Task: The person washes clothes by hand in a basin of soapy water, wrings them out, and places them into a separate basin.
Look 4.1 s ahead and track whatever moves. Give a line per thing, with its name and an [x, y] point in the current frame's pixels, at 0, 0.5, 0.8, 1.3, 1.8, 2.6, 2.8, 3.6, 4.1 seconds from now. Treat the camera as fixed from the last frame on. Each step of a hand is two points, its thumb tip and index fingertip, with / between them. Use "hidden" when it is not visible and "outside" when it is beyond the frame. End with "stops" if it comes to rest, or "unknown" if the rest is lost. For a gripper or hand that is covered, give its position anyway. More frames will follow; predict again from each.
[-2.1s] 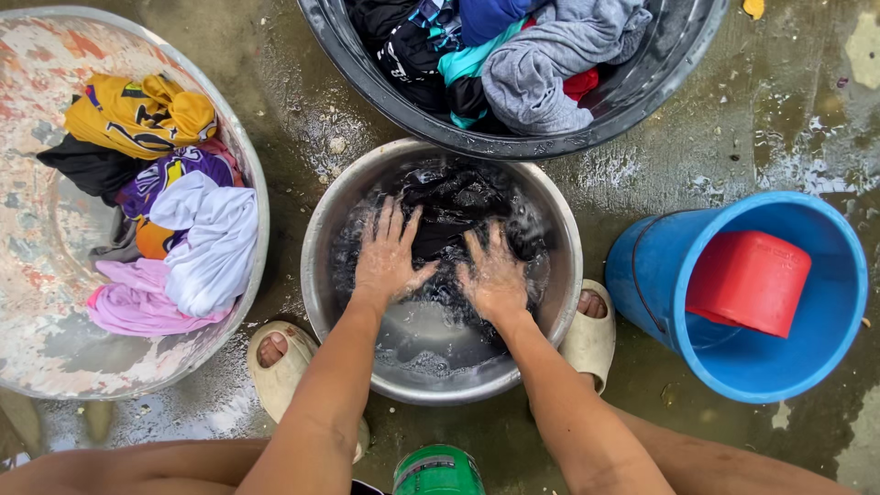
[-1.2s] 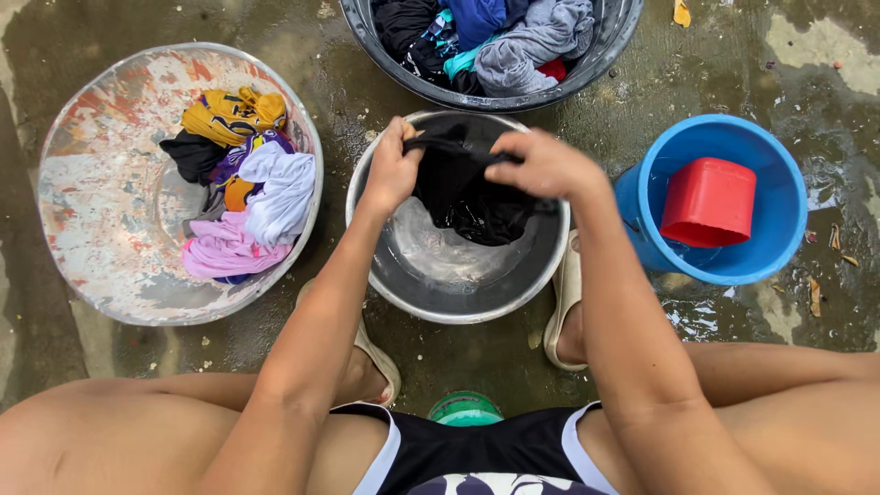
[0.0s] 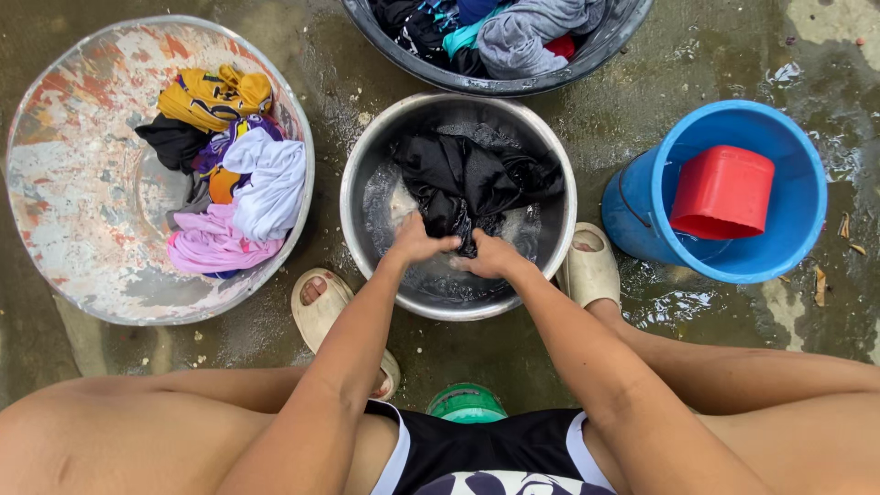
plain black garment: [467, 182] [460, 184] [530, 137] [462, 192] [435, 182] [459, 191] [486, 142] [448, 190] [460, 192]
left hand: [454, 244]/[417, 209] [397, 157]/[409, 155] [438, 111]/[433, 102] [420, 115]/[414, 100] [393, 205]/[387, 181] [405, 161]/[403, 155] [361, 128]/[354, 108] [430, 247]/[402, 219] [386, 166]/[388, 159]
right hand: [464, 261]/[482, 237] [459, 168]/[454, 151] [565, 96]/[551, 84] [537, 199]/[548, 213] [481, 174]/[482, 156] [518, 118]/[524, 119] [618, 38]/[641, 51] [470, 236]/[488, 212] [482, 241]/[482, 215]

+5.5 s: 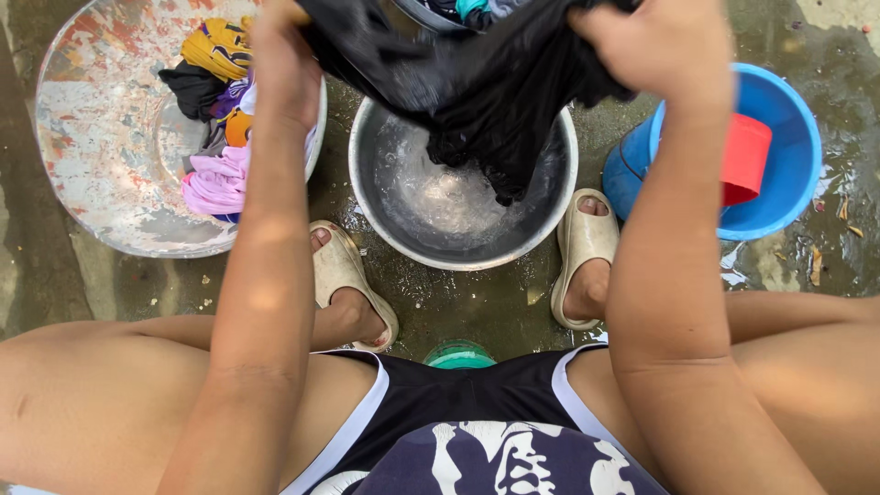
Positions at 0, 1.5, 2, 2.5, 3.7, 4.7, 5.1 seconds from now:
plain black garment: [481, 83] [449, 180] [454, 197] [469, 138] [473, 163] [471, 156] [493, 97]
left hand: [301, 9]/outside [422, 236]/[429, 229] [435, 187]/[395, 169] [339, 54]/[359, 72] [466, 185]/[449, 155] [428, 147]/[418, 155] [379, 89]/[391, 91]
right hand: [574, 41]/[582, 8] [485, 157]/[506, 181] [488, 203]/[489, 193] [573, 88]/[574, 85] [471, 191]/[477, 155] [513, 97]/[516, 78] [585, 29]/outside

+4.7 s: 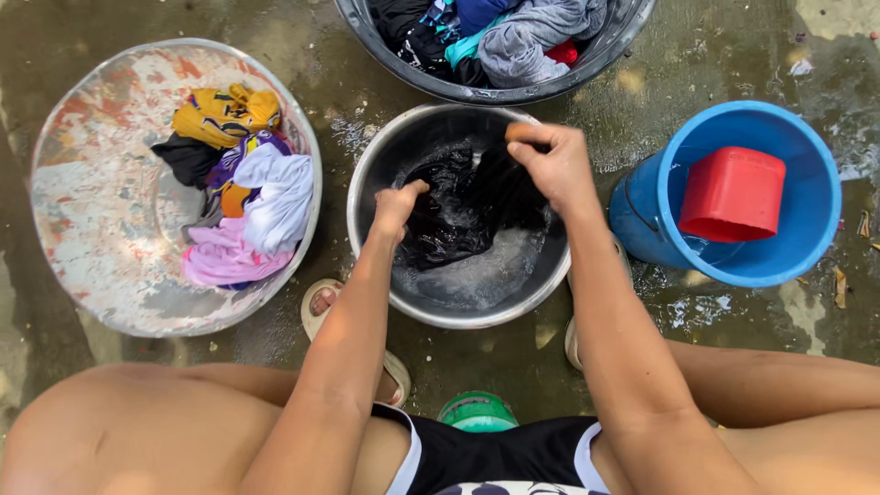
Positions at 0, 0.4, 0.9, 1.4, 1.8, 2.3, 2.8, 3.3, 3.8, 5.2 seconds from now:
plain black garment: [467, 203] [488, 157] [448, 191] [452, 199] [460, 211] [457, 206] [453, 221] [459, 201] [447, 175] [505, 196]
left hand: [422, 190]/[411, 197] [365, 140]/[378, 140] [379, 122]/[386, 110] [411, 206]/[397, 167] [464, 240]/[438, 182] [457, 224]/[428, 184] [437, 190]/[425, 177] [466, 121]/[465, 114] [395, 114]/[372, 105] [499, 217]/[492, 192]
right hand: [510, 150]/[512, 128] [592, 106]/[625, 21] [530, 208]/[542, 189] [483, 217]/[496, 184] [463, 226]/[472, 182] [461, 223]/[473, 183] [469, 213]/[488, 209] [466, 226]/[495, 183] [473, 179]/[472, 149] [529, 138]/[481, 151]

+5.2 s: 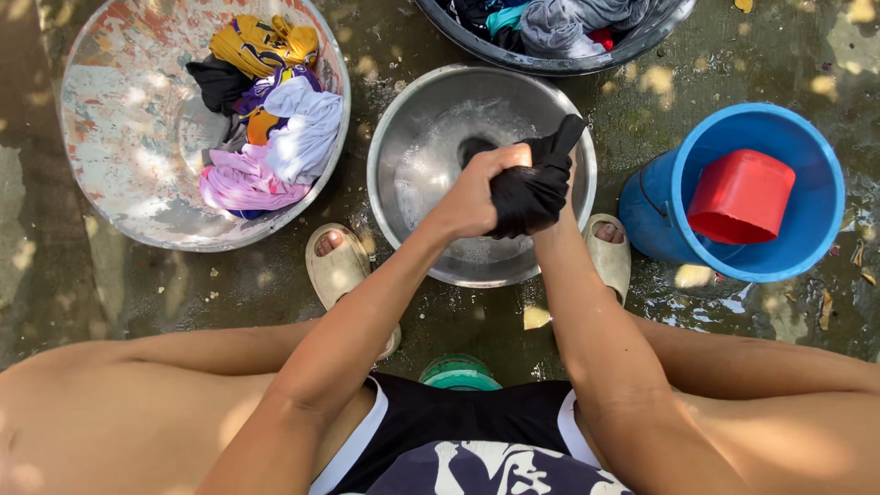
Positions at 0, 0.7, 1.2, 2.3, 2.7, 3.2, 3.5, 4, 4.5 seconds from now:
plain black garment: [531, 186] [467, 154] [536, 140] [428, 184] [472, 182] [401, 124] [266, 109] [189, 150] [189, 150]
left hand: [528, 202]/[524, 177] [423, 134]/[453, 128] [478, 188]/[483, 105] [430, 164]/[447, 156] [457, 173]/[473, 177] [325, 132]/[363, 133] [209, 148]/[241, 138] [215, 204]/[210, 201] [282, 121]/[273, 114]
right hand: [559, 133]/[509, 140] [472, 165]/[478, 128] [602, 116]/[572, 102] [424, 217]/[420, 157] [461, 213]/[452, 164] [405, 121]/[408, 104] [277, 90]/[299, 63] [275, 130]/[282, 120] [343, 104]/[343, 88]

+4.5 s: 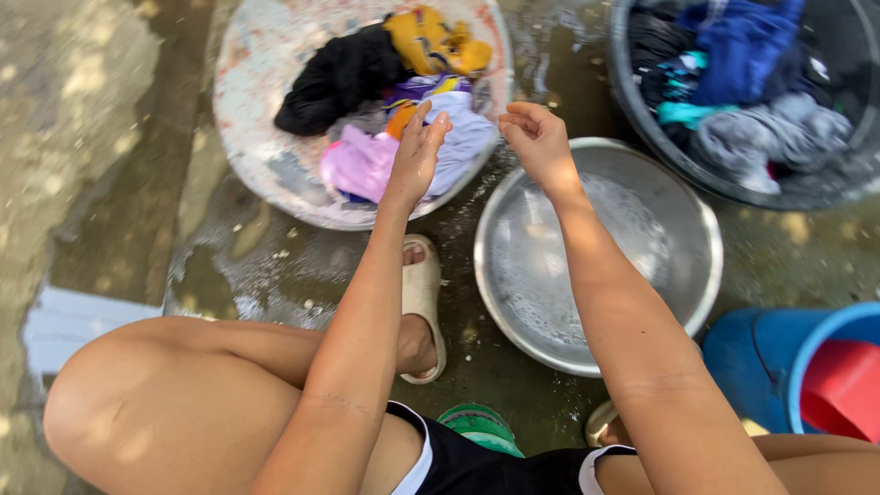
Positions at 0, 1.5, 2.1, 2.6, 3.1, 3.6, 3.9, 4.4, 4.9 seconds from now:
black garment with white lettering: [650, 88] [636, 119] [830, 159] [575, 298] [575, 286] [546, 287] [570, 285] [641, 276] [629, 285]
left hand: [443, 122]/[429, 105] [626, 142]/[612, 88] [651, 194]/[671, 115] [551, 248]/[542, 239] [578, 302]/[596, 268] [547, 284]/[556, 257] [600, 255]/[609, 242] [733, 300]/[734, 277] [552, 211]/[557, 198]
right hand: [505, 127]/[510, 109] [635, 136]/[649, 106] outside [653, 296]/[676, 288] [569, 307]/[615, 269] [580, 303]/[604, 263] [615, 273]/[633, 266] [636, 278]/[636, 257] [713, 270]/[708, 277]

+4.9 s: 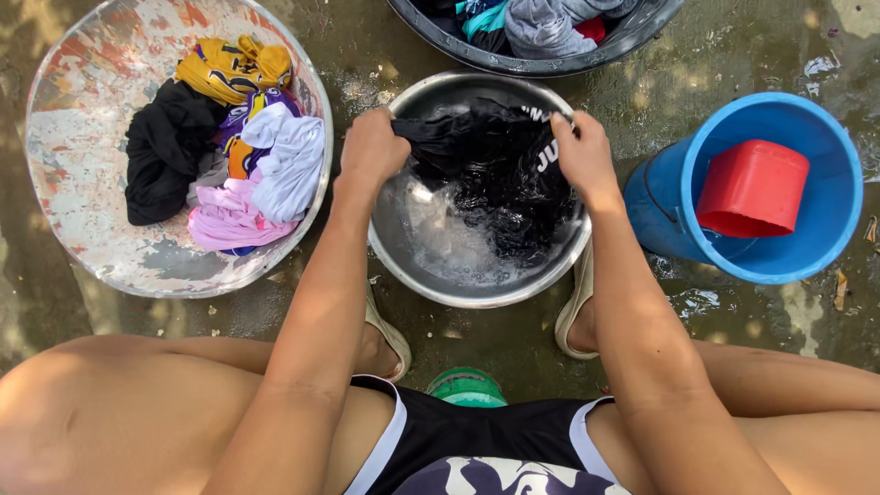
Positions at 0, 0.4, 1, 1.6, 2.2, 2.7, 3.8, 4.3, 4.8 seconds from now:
black garment with white lettering: [498, 172] [479, 186] [478, 203] [480, 186] [508, 111] [490, 163] [476, 158] [488, 143] [473, 133]
left hand: [400, 144]/[400, 132] [461, 190]/[461, 143] [444, 199]/[438, 173] [468, 134]/[460, 133] [478, 153]/[458, 110] [503, 152]/[503, 115] [433, 133]/[462, 121] [493, 156]/[477, 130] [416, 140]/[451, 117]
right hand: [552, 122]/[555, 130] [479, 195]/[495, 153] [478, 189]/[494, 164] [464, 209]/[476, 158] [576, 70]/[523, 54] [532, 157]/[501, 201] [516, 135]/[486, 142] [535, 118]/[475, 121] [494, 127]/[507, 103]

